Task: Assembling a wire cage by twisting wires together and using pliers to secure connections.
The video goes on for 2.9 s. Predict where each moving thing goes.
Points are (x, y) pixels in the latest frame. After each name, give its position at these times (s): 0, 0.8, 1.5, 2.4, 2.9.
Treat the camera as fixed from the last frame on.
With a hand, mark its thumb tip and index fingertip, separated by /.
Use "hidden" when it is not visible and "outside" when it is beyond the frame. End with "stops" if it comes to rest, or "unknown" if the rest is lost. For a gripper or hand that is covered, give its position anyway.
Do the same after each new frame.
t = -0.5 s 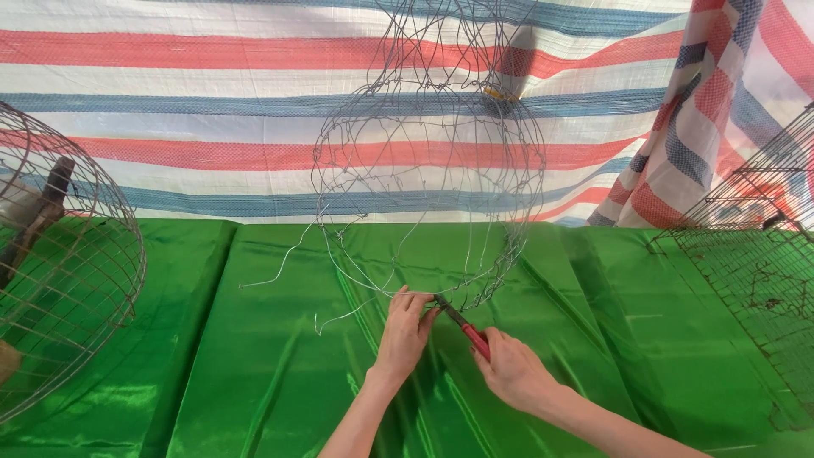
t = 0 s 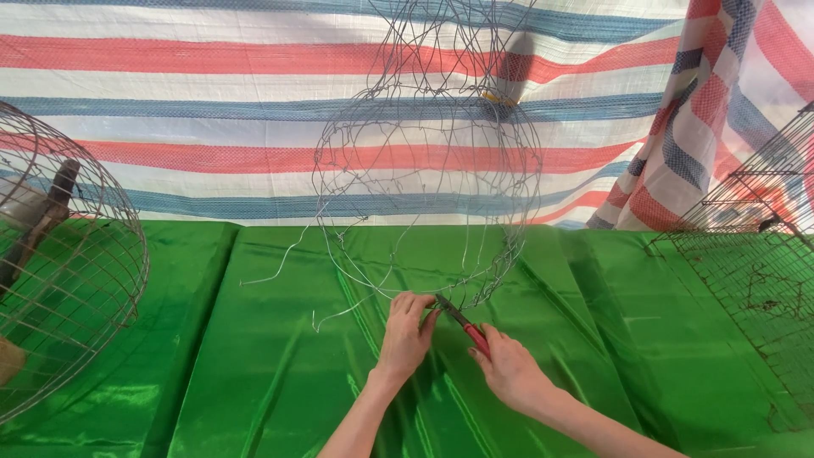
red-handled pliers: (472, 332) (483, 348) (558, 353) (573, 360) (573, 360)
left hand: (436, 312)/(435, 299) (436, 309)/(440, 303) (441, 320)/(440, 303) (445, 320)/(442, 312) (454, 327)/(443, 318)
right hand: (471, 350)/(475, 342) (482, 369)/(482, 361) (558, 374)/(560, 335) (525, 319)/(517, 309) (463, 325)/(469, 305)

